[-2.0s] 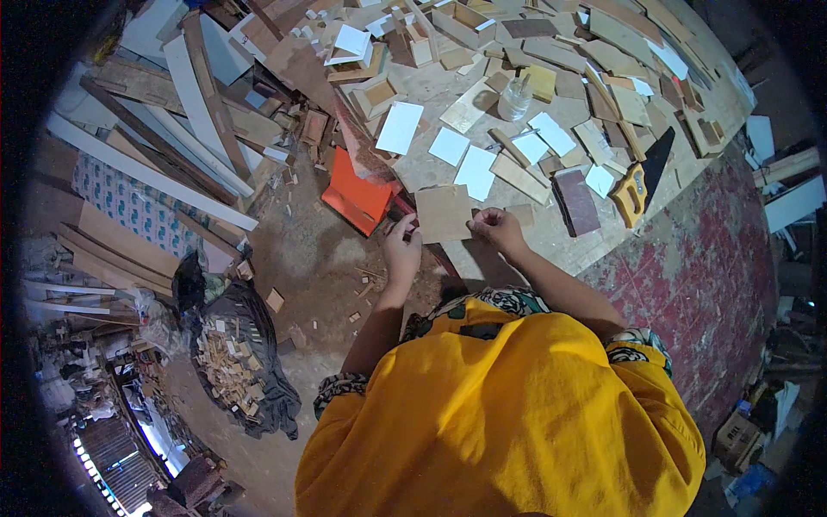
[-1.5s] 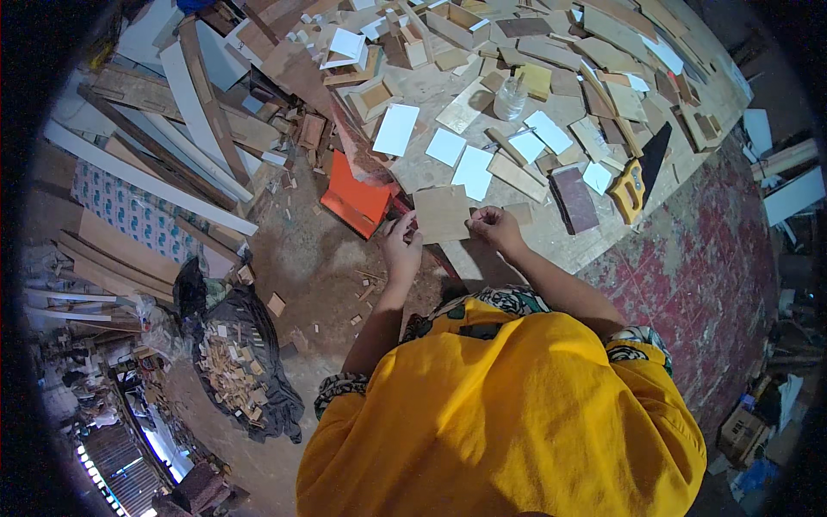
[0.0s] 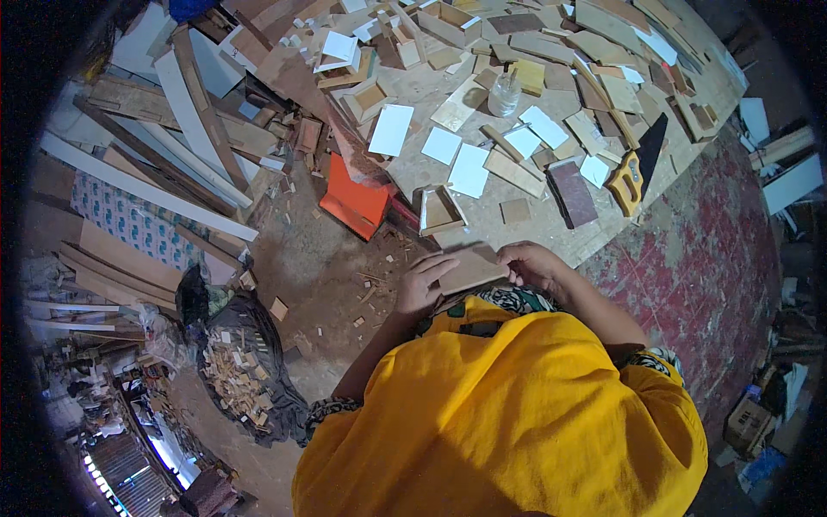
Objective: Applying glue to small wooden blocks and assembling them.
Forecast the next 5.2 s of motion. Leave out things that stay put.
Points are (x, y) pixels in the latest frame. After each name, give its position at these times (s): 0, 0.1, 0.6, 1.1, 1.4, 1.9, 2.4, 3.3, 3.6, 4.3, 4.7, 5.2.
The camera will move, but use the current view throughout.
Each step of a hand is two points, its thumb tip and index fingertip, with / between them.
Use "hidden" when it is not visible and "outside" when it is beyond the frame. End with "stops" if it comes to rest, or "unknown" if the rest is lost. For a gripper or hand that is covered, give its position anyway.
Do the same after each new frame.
square board, white on one side and brown on the other: (469, 268) (468, 266) (447, 225) (440, 213) (440, 214) (438, 213) (440, 214) (441, 219) (442, 224) (479, 236) (493, 258) (505, 272)
small yellowish wooden box assembly: (439, 209) (439, 209) (439, 209) hidden hidden hidden hidden hidden hidden (478, 211) (496, 244) (506, 239)
left hand: (442, 278)/(454, 262) (445, 281)/(448, 272) (428, 237)/(425, 226) (423, 227)/(415, 213) (423, 227)/(414, 214) (421, 217)/(408, 216) (425, 213)/(403, 223) (429, 223)/(405, 226) (425, 232)/(406, 228) (451, 247)/(448, 210) (465, 254)/(464, 203) (457, 223)/(459, 201)
right hand: (500, 256)/(504, 264) (500, 255)/(503, 266) (474, 242)/(477, 241) (469, 224)/(472, 222) (468, 223)/(471, 223) (461, 212)/(470, 217) (455, 208)/(468, 207) (456, 216)/(461, 217) (457, 219)/(462, 219) (499, 248)/(495, 206) (516, 262)/(513, 216) (525, 256)/(521, 225)

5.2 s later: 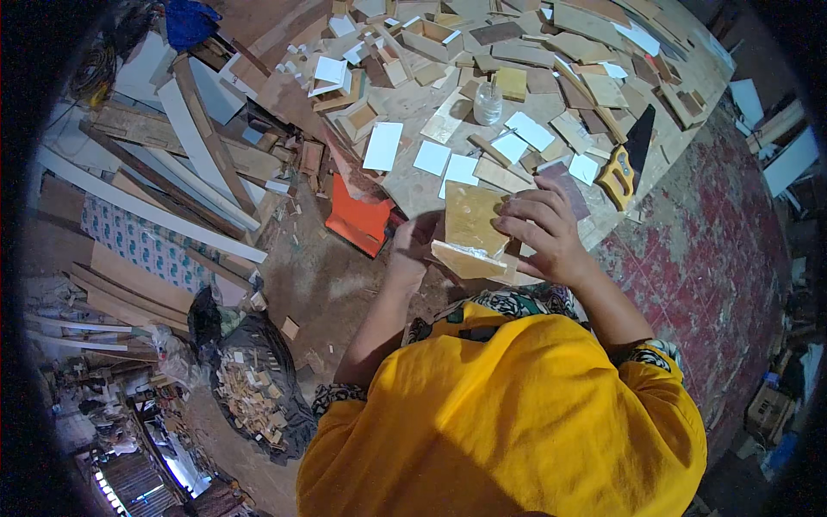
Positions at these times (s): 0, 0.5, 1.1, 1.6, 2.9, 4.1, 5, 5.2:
square board, white on one side and brown on the other: (491, 271) (481, 236) (467, 193) (473, 195) (465, 194) hidden (463, 214) (481, 214)
small yellowish wooden box assembly: (472, 233) (473, 233) (471, 236) (478, 238) (467, 235) (460, 218) (430, 199) (425, 198)
left hand: (443, 228)/(445, 208) (449, 225)/(465, 210) (466, 259)/(452, 213) (476, 261)/(461, 217) (463, 255)/(458, 216) (456, 232)/(447, 210) (427, 212)/(428, 201) (416, 211)/(418, 202)
right hand: (508, 254)/(499, 223) (513, 245)/(495, 240) (528, 238)/(533, 173) (512, 243)/(515, 188) (497, 246)/(504, 192) (500, 222)/(494, 187) (455, 242)/(479, 179) (471, 241)/(494, 181)

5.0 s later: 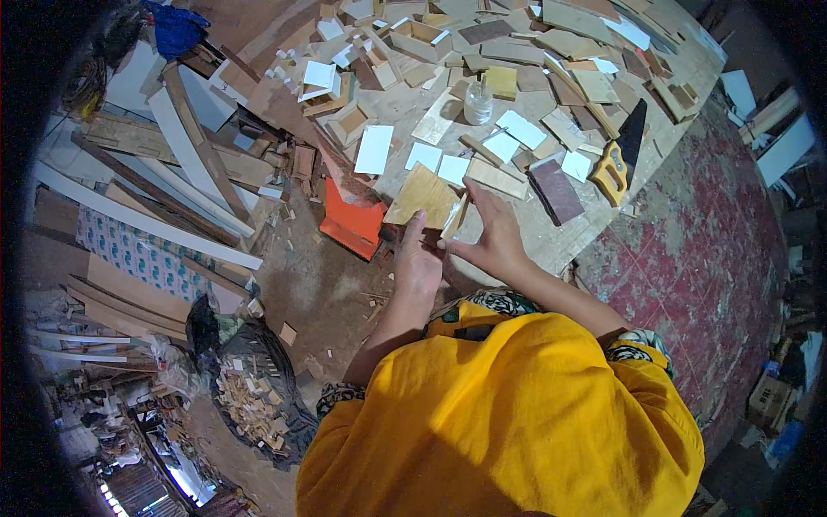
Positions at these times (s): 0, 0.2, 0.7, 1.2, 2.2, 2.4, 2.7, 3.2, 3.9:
square board, white on one side and brown on the other: (456, 216) (474, 215) (520, 242) hidden hidden hidden hidden hidden hidden
small yellowish wooden box assembly: (423, 202) (418, 200) (418, 204) (440, 210) (452, 225) (460, 224) (470, 225) stops
left hand: (420, 214)/(421, 204) (409, 214)/(411, 205) (404, 218)/(406, 206) (421, 221)/(430, 208) (414, 223)/(437, 205) (405, 222)/(436, 203) (423, 240)/(444, 217) (433, 240)/(447, 220) (438, 240)/(453, 219)
right hand: (449, 244)/(471, 180) (465, 242)/(487, 181) (521, 256)/(524, 212) (483, 247)/(476, 175) (486, 268)/(484, 167) (491, 268)/(490, 165) (501, 275)/(500, 162) (502, 275)/(466, 182) (504, 265)/(465, 185)

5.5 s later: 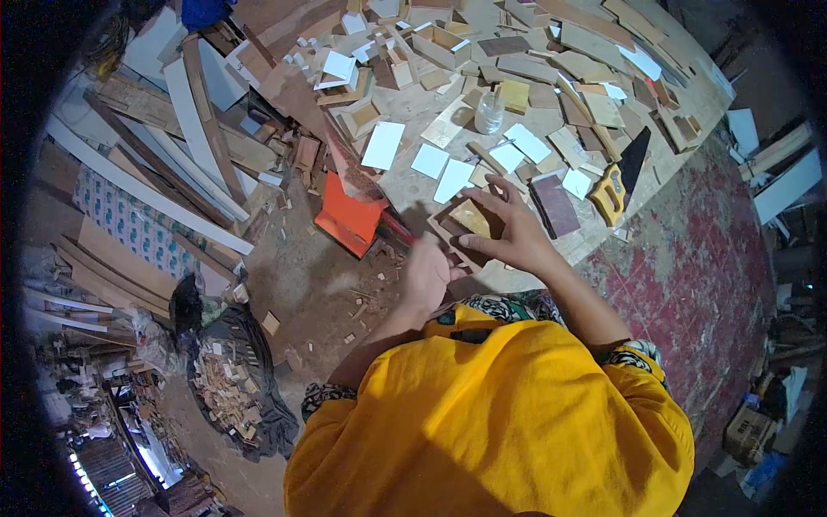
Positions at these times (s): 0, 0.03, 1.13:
small yellowish wooden box assembly: (467, 229) (466, 228) (454, 214)
right hand: (467, 245)/(473, 192) (468, 246)/(472, 193) (509, 218)/(509, 186)

